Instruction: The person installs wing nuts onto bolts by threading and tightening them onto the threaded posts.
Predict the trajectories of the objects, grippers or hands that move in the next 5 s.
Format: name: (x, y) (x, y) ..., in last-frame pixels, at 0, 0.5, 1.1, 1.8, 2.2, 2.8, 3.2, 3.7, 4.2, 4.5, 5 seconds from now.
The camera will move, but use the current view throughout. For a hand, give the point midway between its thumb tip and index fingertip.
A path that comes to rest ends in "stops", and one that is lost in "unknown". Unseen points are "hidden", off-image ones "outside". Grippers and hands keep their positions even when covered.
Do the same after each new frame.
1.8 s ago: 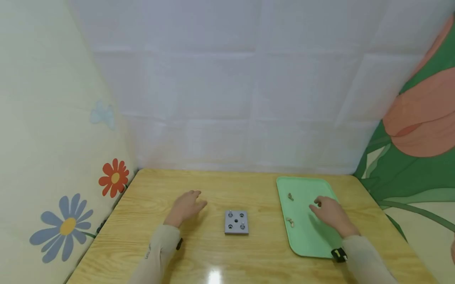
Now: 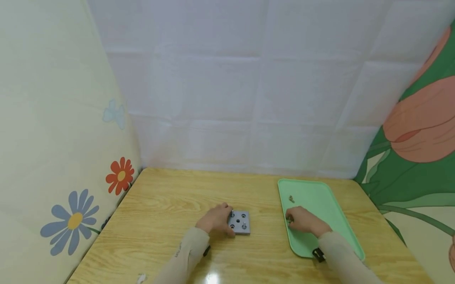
small metal wing nut: (290, 222) (291, 222) (293, 220) (281, 218) (270, 219) (259, 219) (252, 217) (245, 215) (243, 220) stops
right hand: (291, 225) (294, 226) (293, 223) (281, 222) (271, 224) (259, 225) (253, 220) (246, 221) stops

